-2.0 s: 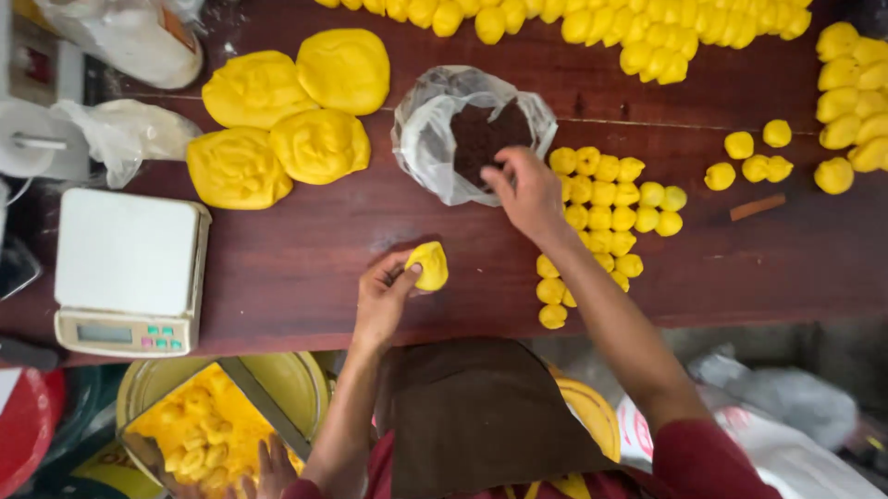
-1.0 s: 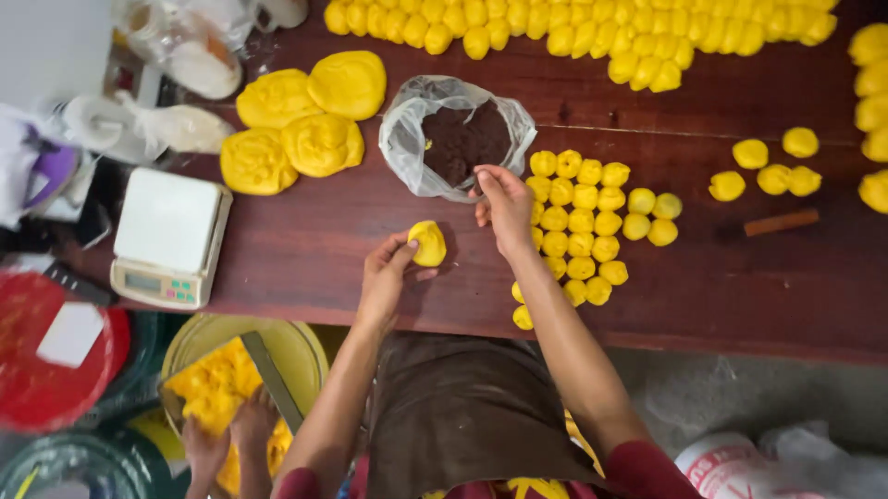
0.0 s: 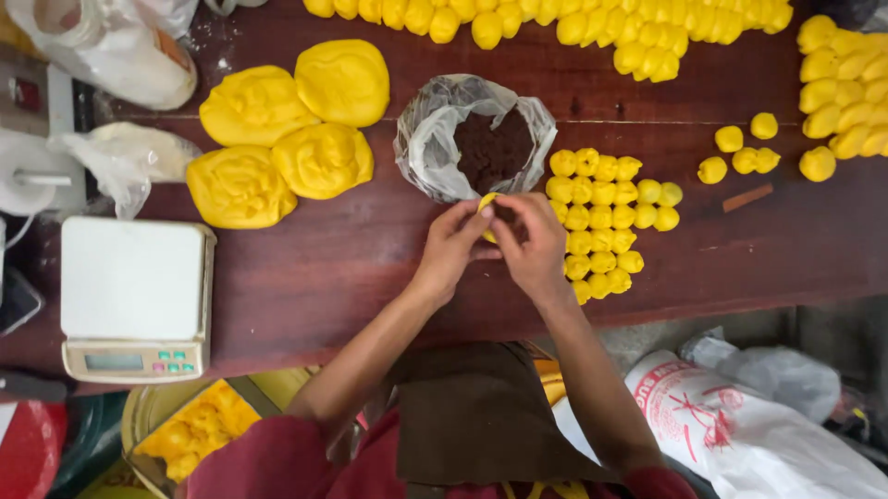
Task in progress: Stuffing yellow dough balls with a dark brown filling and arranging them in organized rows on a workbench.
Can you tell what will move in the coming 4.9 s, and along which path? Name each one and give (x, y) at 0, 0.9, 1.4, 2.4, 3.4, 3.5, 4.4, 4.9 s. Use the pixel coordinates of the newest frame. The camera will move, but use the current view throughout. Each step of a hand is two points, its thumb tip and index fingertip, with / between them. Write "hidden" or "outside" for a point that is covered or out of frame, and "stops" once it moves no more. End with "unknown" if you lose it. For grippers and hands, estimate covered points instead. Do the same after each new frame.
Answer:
yellow dough ball: (488, 216) (495, 230) (482, 227) (504, 245) (522, 268) (519, 279) (498, 287) (516, 280)
pinch of dark brown filling: (502, 213) (513, 238) (481, 220) (523, 249) (549, 279) (556, 291) hidden hidden
left hand: (481, 211)/(495, 204) (502, 232)/(504, 218) (471, 241)/(476, 209) (518, 252)/(516, 220) (586, 308)/(578, 247) (599, 321)/(590, 263) (537, 289)/(502, 304) (605, 279)/(596, 235)
right hand: (497, 217)/(505, 197) (541, 240)/(540, 229) (497, 224)/(503, 215) (537, 244)/(530, 223) (568, 296)/(545, 255) (559, 297)/(548, 261) (525, 303)/(520, 292) (570, 303)/(568, 272)

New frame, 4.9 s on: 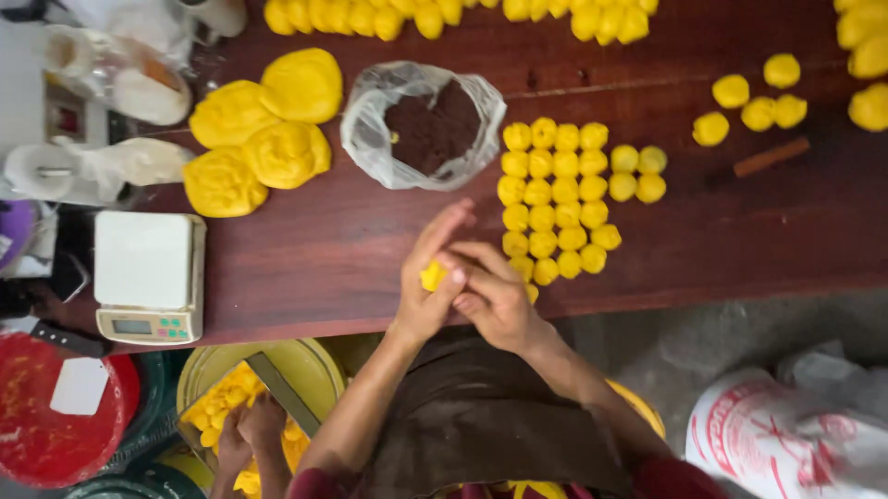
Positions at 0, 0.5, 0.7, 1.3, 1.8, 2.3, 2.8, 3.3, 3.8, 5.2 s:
yellow dough ball: (434, 274) (430, 257) (442, 270) (467, 297) (522, 276) (502, 291) stops
left hand: (467, 263)/(473, 222) (392, 229)/(446, 224) (404, 281)/(422, 210) (469, 284)/(481, 262) (496, 276)/(498, 252) (478, 299)/(491, 272) (529, 247)/(564, 225) (558, 247)/(591, 234) (552, 230)/(587, 221) (417, 231)/(421, 205)
right hand: (454, 291)/(448, 259) (407, 275)/(410, 246) (447, 265)/(444, 248) (470, 307)/(478, 280) (526, 283)/(533, 269) (506, 288)/(521, 276) (550, 260)/(565, 257) (558, 268)/(579, 254) (561, 267)/(573, 259) (466, 94)/(478, 60)

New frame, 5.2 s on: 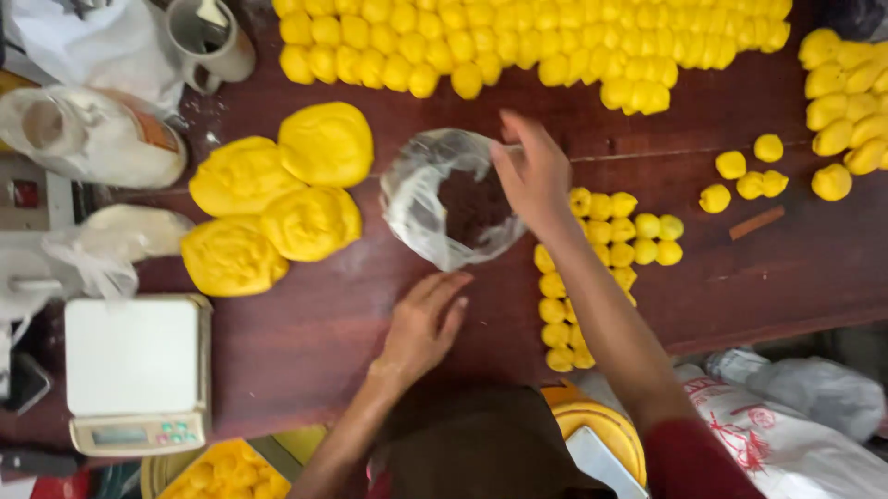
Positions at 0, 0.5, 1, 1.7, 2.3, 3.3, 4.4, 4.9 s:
yellow dough ball: hidden (503, 172) (557, 316) (461, 312) (466, 304) (454, 318) (478, 330) (419, 299)
pinch of dark brown filling: hidden hidden hidden hidden (529, 249) (457, 316) (479, 320) (418, 293)
left hand: (460, 300)/(464, 274) (437, 289)/(443, 266) (553, 309)/(553, 303) (455, 313)/(459, 307) (453, 303)/(464, 295) (448, 334)/(453, 301) (471, 338)/(475, 317) (404, 306)/(413, 284)
right hand: (494, 148)/(507, 114) (507, 187)/(515, 167) (567, 327)/(572, 303) (484, 232)/(502, 231) (531, 255)/(536, 250) (501, 254)/(499, 248) (476, 247)/(491, 245) (463, 211)/(468, 201)

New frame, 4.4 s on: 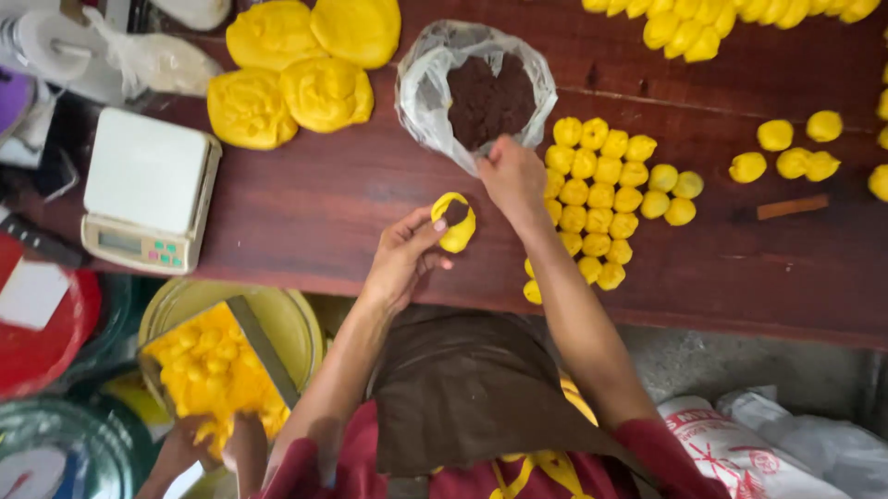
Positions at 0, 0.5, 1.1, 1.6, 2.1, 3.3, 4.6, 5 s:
yellow dough ball: (452, 222) (404, 179) (427, 188) (461, 234) (430, 210) (458, 249) (405, 231) (425, 199)
pinch of dark brown filling: (455, 212) (405, 172) (429, 183) (462, 232) (430, 205) (461, 248) hidden hidden
left hand: (441, 223)/(453, 211) (387, 179)/(403, 165) (411, 196)/(423, 168) (449, 230)/(457, 213) (426, 210)/(430, 186) (459, 268)/(484, 220) (437, 237)/(457, 197) (456, 208)/(484, 197)
right hand: (481, 161)/(496, 162) (475, 114)/(482, 105) (470, 184)/(465, 174) (479, 244)/(464, 215) (435, 214)/(438, 184) (481, 267)/(483, 239) (427, 254)/(422, 227) (442, 236)/(444, 198)

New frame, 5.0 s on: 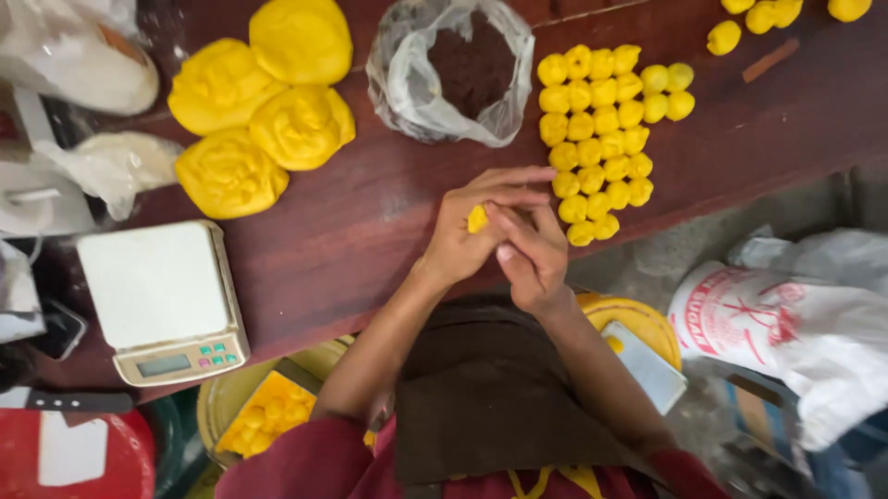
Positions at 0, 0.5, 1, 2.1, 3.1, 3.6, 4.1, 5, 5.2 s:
yellow dough ball: (479, 219) (528, 217) (509, 222) (608, 226) (585, 244) (585, 227) hidden hidden hidden
yellow dough ball: hidden hidden hidden hidden hidden hidden hidden (506, 118) (555, 174)
left hand: (525, 221)/(541, 196) (530, 187)/(562, 174) (527, 224)/(555, 210) (585, 227)/(591, 200) (514, 200)/(526, 181) (496, 208)/(504, 194) (443, 193)/(447, 180) (486, 140)/(487, 119) (537, 172)/(541, 160)
right hand: (505, 248)/(495, 210) (546, 232)/(543, 195) (538, 223)/(524, 202) (605, 233)/(633, 212) (583, 249)/(601, 232) (591, 235)/(602, 222) (597, 157)/(609, 144) (518, 129)/(529, 90) (577, 186)/(590, 135)

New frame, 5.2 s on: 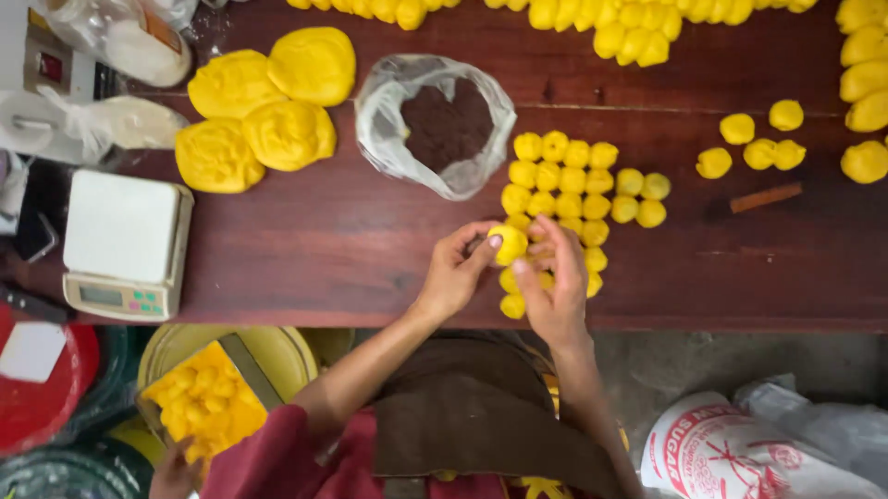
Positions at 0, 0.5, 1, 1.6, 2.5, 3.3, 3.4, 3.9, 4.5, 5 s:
yellow dough ball: (506, 245) (504, 243) (402, 228) (386, 232) (379, 222) (370, 254) (370, 247) (464, 221) (446, 223) (379, 194)
clear plastic bag of brown filling: (434, 125) (434, 125) (424, 132) (456, 132) (429, 137) (460, 131) stops
pinch of dark brown filling: hidden hidden hidden hidden hidden (514, 122) (501, 130) (497, 205) (447, 225) (379, 196)
left hand: (497, 238)/(507, 228) (500, 246)/(504, 230) (387, 226)/(405, 221) (370, 238)/(382, 231) (360, 219)/(377, 214) (346, 253)/(362, 246) (348, 246)/(364, 239) (448, 217)/(468, 207) (436, 225)/(443, 211) (366, 197)/(378, 184)
right hand: (514, 262)/(534, 219) (517, 230)/(521, 223) (467, 74)/(454, 61) (495, 125)/(510, 104) (473, 123)/(484, 104) (515, 141)/(505, 108) (499, 149)/(494, 115) (492, 211)/(504, 195) (464, 219)/(465, 213) (446, 73)/(448, 51)

